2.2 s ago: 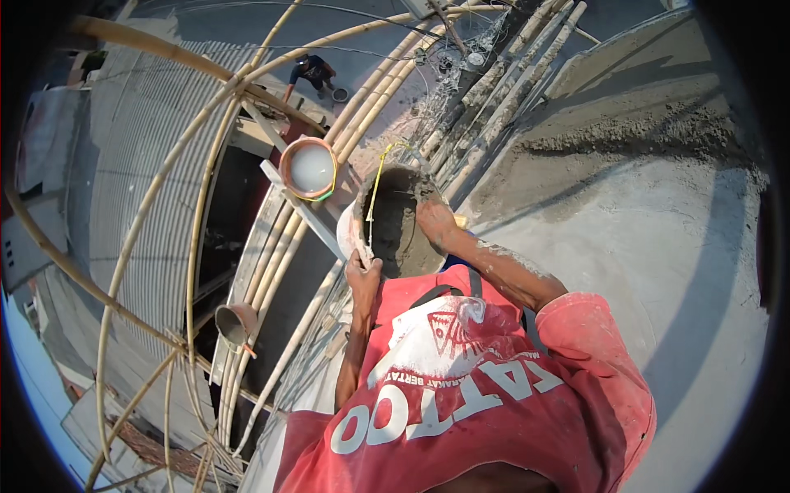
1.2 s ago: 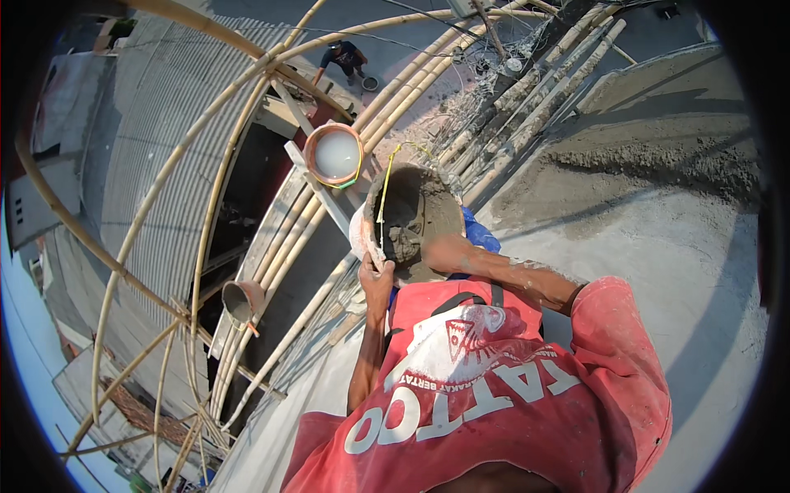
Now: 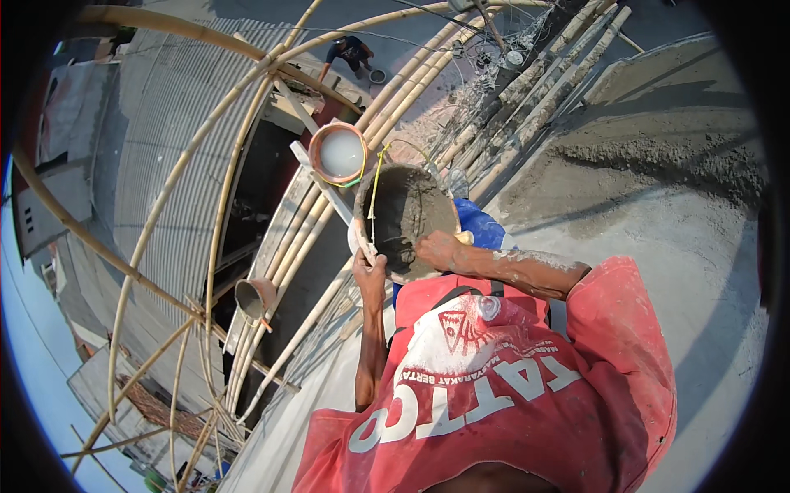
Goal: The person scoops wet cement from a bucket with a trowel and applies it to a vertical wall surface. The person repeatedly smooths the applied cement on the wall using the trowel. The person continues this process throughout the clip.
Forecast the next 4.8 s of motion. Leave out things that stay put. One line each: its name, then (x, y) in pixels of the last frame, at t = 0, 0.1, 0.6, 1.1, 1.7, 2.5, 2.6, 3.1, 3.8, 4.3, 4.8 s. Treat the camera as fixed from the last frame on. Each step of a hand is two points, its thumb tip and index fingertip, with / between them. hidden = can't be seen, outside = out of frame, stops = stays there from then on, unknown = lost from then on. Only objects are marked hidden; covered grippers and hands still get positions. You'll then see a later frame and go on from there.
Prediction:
cement bucket with yellow string: (405, 222) (404, 221) (412, 198) (424, 195) (400, 194) (418, 189) (420, 188) (380, 230) (387, 227) (388, 220) (396, 190)
wooden-handled trowel: (417, 245) (426, 227) (435, 210) (458, 213) (461, 209) hidden hidden (507, 180) (401, 233) (413, 242) (438, 210)
left hand: (383, 257)/(377, 250) (380, 254)/(374, 247) (392, 226)/(387, 221) (387, 227)/(384, 221) (369, 220)/(362, 211) (375, 198)/(366, 184) (371, 202)/(363, 187) (349, 237)/(342, 223) (353, 242)/(351, 234) (371, 229)/(365, 227) (352, 217)/(348, 206)
right hand: (427, 251)/(427, 247) (438, 237)/(439, 232) (444, 224)/(452, 217) (466, 227)/(476, 215) (471, 224)/(484, 207) unknown

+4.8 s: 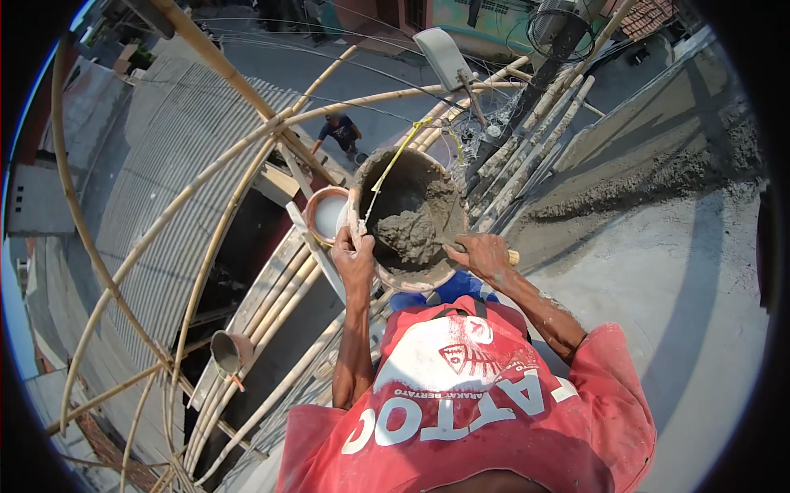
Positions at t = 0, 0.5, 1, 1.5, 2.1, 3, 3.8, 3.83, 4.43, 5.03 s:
cement bucket with yellow string: (407, 217) (404, 225) (400, 232) (397, 238) (388, 249) (413, 209) (415, 189) (414, 192) (389, 244) (392, 246)
wooden-handled trowel: (438, 242) (584, 36) hidden (457, 238) (426, 241) (450, 232) hidden hidden (440, 231) (435, 232)
left hand: (368, 238)/(365, 229) (379, 228)/(371, 211) (376, 226)/(368, 210) (363, 248)/(360, 247) (359, 249)/(353, 251) (365, 221)/(362, 220) (382, 209)/(377, 200) (377, 213)/(372, 204) (358, 247)/(354, 247) (369, 248)/(363, 250)
right hand: (449, 250)/(463, 245) (625, 63)/(633, 64) unknown

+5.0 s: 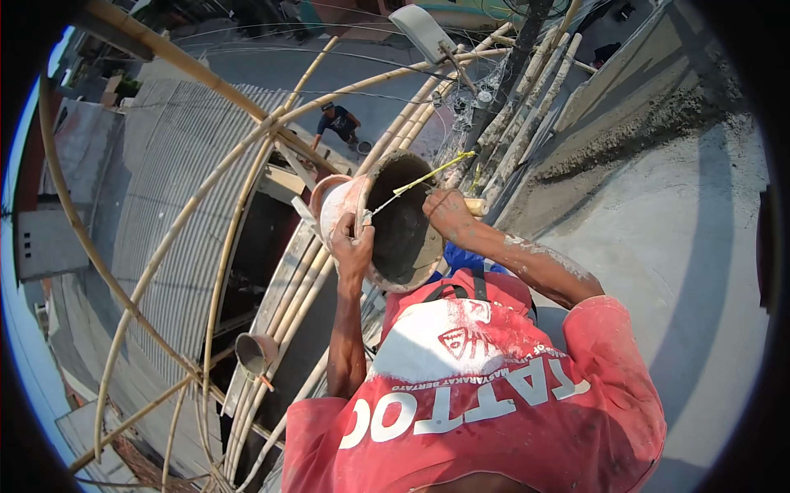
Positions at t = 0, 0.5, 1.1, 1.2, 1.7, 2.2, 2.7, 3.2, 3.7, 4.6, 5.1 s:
cement bucket with yellow string: (390, 219) (395, 197) (391, 181) (399, 174) (400, 181) (402, 187) (405, 202) (392, 202) (396, 175) (389, 194) (387, 202)
wooden-handled trowel: (434, 201) (426, 216) (466, 162) (490, 111) hidden (515, 121) (417, 216) (428, 208) (440, 199) hidden (506, 146)
left hand: (367, 224)/(362, 228) (354, 213)/(352, 214) (351, 194)/(347, 188) (355, 198)/(350, 189) (391, 172)/(385, 164) (366, 198)/(362, 197) (368, 209)/(365, 209) (381, 204)/(374, 208) (357, 188)/(352, 186) (379, 185)/(374, 179) (355, 214)/(352, 211)
right hand: (433, 216)/(432, 213) (438, 228)/(449, 220) (487, 173)/(496, 158) (519, 122)/(531, 111) unknown

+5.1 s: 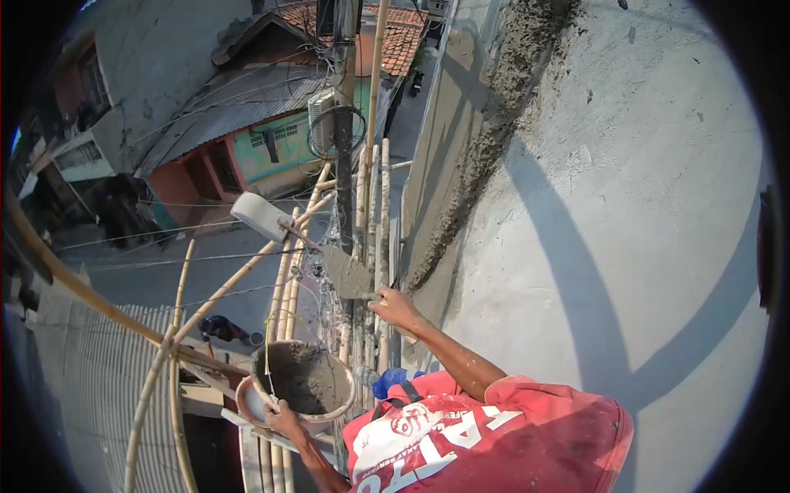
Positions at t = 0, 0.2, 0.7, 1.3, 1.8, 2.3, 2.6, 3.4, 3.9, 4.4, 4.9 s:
cement bucket with yellow string: (302, 382) (306, 377) (312, 387) (302, 375) (294, 361) (301, 363) (305, 364) (306, 387) (312, 384) (305, 364) (298, 369)
wooden-handled trowel: (365, 290) (351, 362) (338, 354) (338, 384) (339, 315) hidden outside (322, 383) (362, 375) (341, 371) (335, 327)
left hand: (284, 403)/(279, 402) (286, 398)/(284, 399) (294, 398)/(292, 401) (279, 401)/(277, 401) (273, 385)/(263, 379) (283, 374)/(272, 368) (286, 387)/(275, 381) (288, 406)/(286, 407) (319, 376)/(315, 382) (284, 392)/(280, 391) (282, 403)/(266, 395)
right hand: (375, 299)/(379, 293) (363, 364)/(364, 356) (343, 366)/(345, 365) (348, 388)/(356, 376) (360, 311)/(363, 291) unknown

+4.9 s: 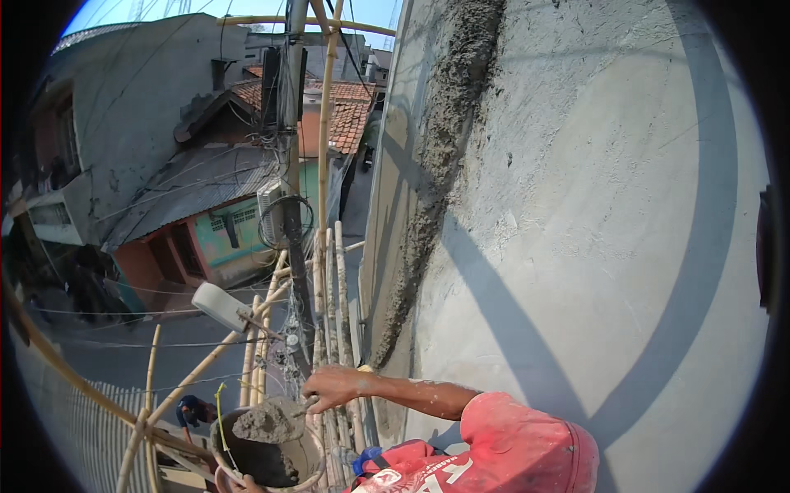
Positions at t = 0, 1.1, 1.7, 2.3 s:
cement bucket with yellow string: (267, 450) (282, 429) (281, 442) (273, 446)
wooden-handled trowel: (296, 412) (349, 310) (307, 440) (308, 457)
left hand: (254, 481)/(238, 473) (265, 449)/(259, 447) (265, 450)/(262, 456) (259, 457)/(257, 461)
right hand: (313, 404)/(316, 389) (355, 325)/(359, 326) (322, 453)/(318, 448) (318, 458)/(316, 447)

